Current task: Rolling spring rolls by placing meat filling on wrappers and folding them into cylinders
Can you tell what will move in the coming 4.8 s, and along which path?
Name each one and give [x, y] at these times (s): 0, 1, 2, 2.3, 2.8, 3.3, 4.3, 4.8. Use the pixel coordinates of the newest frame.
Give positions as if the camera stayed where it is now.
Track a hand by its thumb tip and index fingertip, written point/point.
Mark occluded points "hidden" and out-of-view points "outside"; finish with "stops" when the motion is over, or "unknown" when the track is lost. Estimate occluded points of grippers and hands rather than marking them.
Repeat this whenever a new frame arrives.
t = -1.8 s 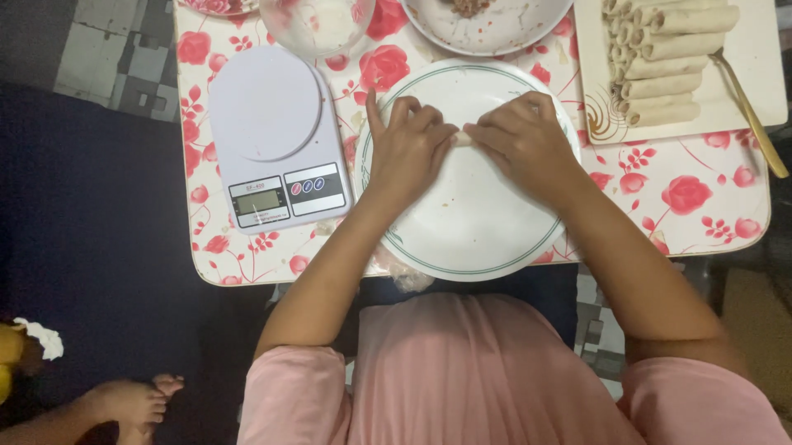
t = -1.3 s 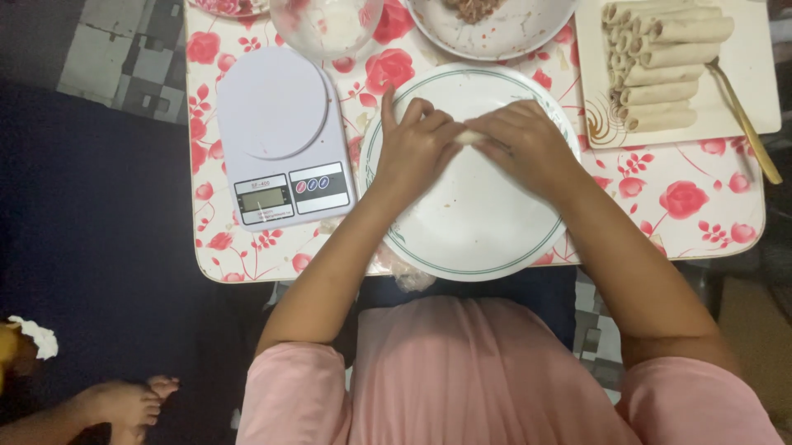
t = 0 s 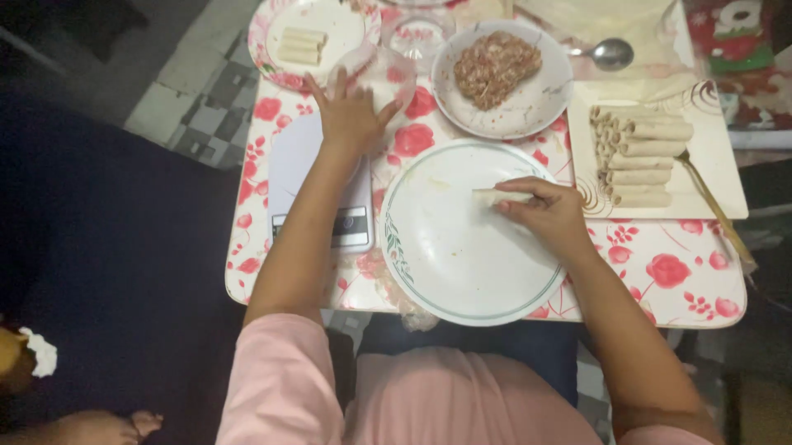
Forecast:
rolled spring roll: [501, 197] [524, 200] [517, 198] [515, 197] [519, 193] [513, 201] [506, 194] [506, 196]
left hand: [399, 99]/[370, 103] [500, 207]/[503, 201] [497, 208]/[504, 202] [500, 209]/[504, 188] [480, 186]/[493, 176] [499, 214]/[504, 186] [509, 220]/[493, 178] [498, 207]/[492, 179]
right hand: [499, 207]/[503, 186] [507, 214]/[506, 190] [505, 216]/[529, 156] [506, 215]/[523, 164] [513, 211]/[517, 189] [509, 215]/[514, 188] [502, 213]/[509, 195] [505, 207]/[512, 195]

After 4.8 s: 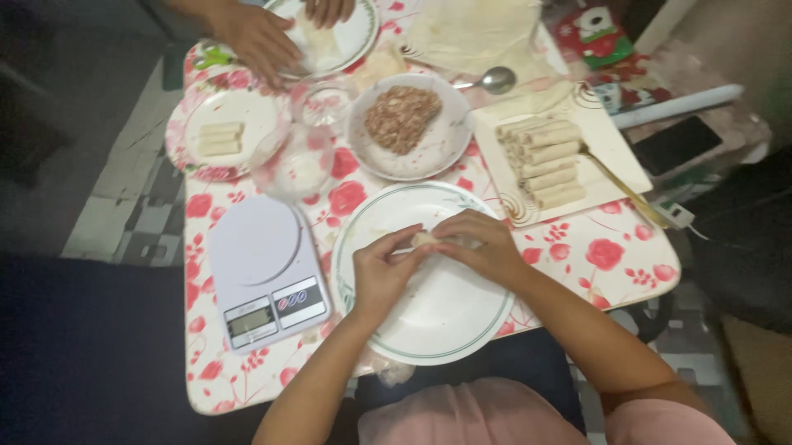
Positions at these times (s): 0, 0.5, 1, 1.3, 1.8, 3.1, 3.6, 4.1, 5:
rolled spring roll: [424, 242] [440, 236] [563, 187] stops
left hand: [429, 249]/[417, 224] [428, 251]/[418, 235] [431, 253]/[412, 219] [433, 255]/[416, 222] [410, 242]/[393, 211] [396, 231]/[392, 213] [395, 232]/[392, 215] [391, 230]/[388, 214] [387, 236]/[386, 223]
right hand: [433, 249]/[435, 237] [445, 246]/[441, 231] [566, 196]/[575, 178] [562, 196]/[567, 179] [514, 52]/[501, 46] [480, 40]/[477, 45] [494, 47]/[497, 27] [533, 36]/[530, 30] [522, 52]/outside

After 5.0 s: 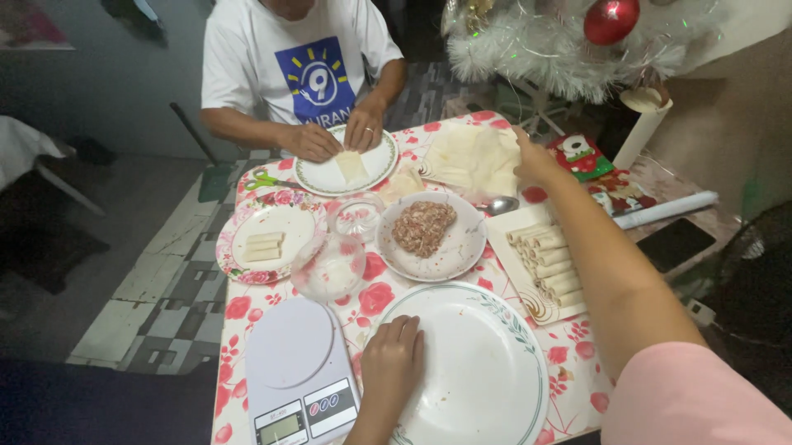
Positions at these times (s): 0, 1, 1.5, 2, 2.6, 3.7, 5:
thin spring roll wrapper: [485, 161] [509, 167] [473, 356] [465, 349] [458, 369] [525, 297] [474, 368]
thin spring roll wrapper: [485, 161] [509, 167] [473, 356] [465, 348] [451, 336] [447, 379] [439, 397]
left hand: [418, 333]/[416, 320] [419, 334]/[416, 318] [394, 324]/[417, 295] [433, 336]/[425, 308] [421, 327]/[407, 293] [414, 338]/[420, 336] [456, 382]/[453, 371]
right hand: [521, 172]/[513, 129] [544, 134]/[523, 118] [501, 305]/[486, 285] [485, 328]/[480, 304] [477, 343]/[466, 308] [577, 267]/[578, 254] [476, 390]/[453, 304]

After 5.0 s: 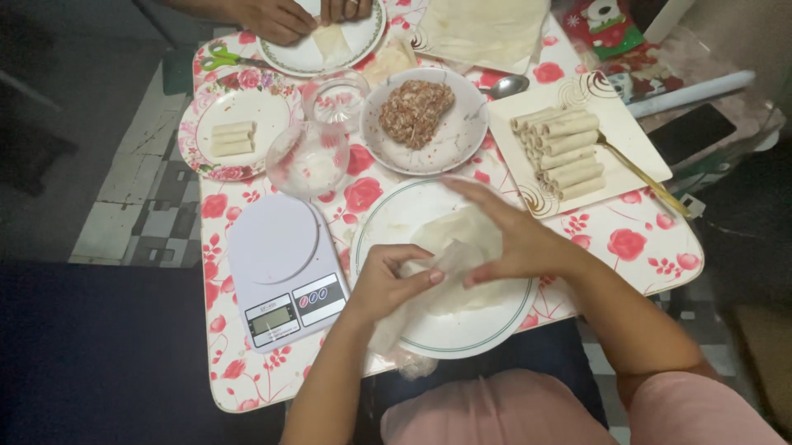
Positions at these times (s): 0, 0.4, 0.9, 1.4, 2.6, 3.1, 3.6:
thin spring roll wrapper: [464, 253] [464, 253] [464, 253] [449, 267] [437, 240] [434, 235] [429, 238]
thin spring roll wrapper: [423, 287] [458, 49] [486, 33] stops
left hand: [442, 273]/[440, 262] [391, 220]/[361, 184] [400, 227]/[393, 209] [433, 248]/[425, 241] [428, 269]/[437, 245] [431, 253]/[429, 251] [445, 263]/[446, 258]
right hand: [462, 280]/[442, 192] [487, 4]/[490, 0] [511, 59]/[505, 31] [474, 230]/[464, 217] [474, 263]/[457, 252] [466, 258]/[455, 244] [462, 264]/[461, 254]

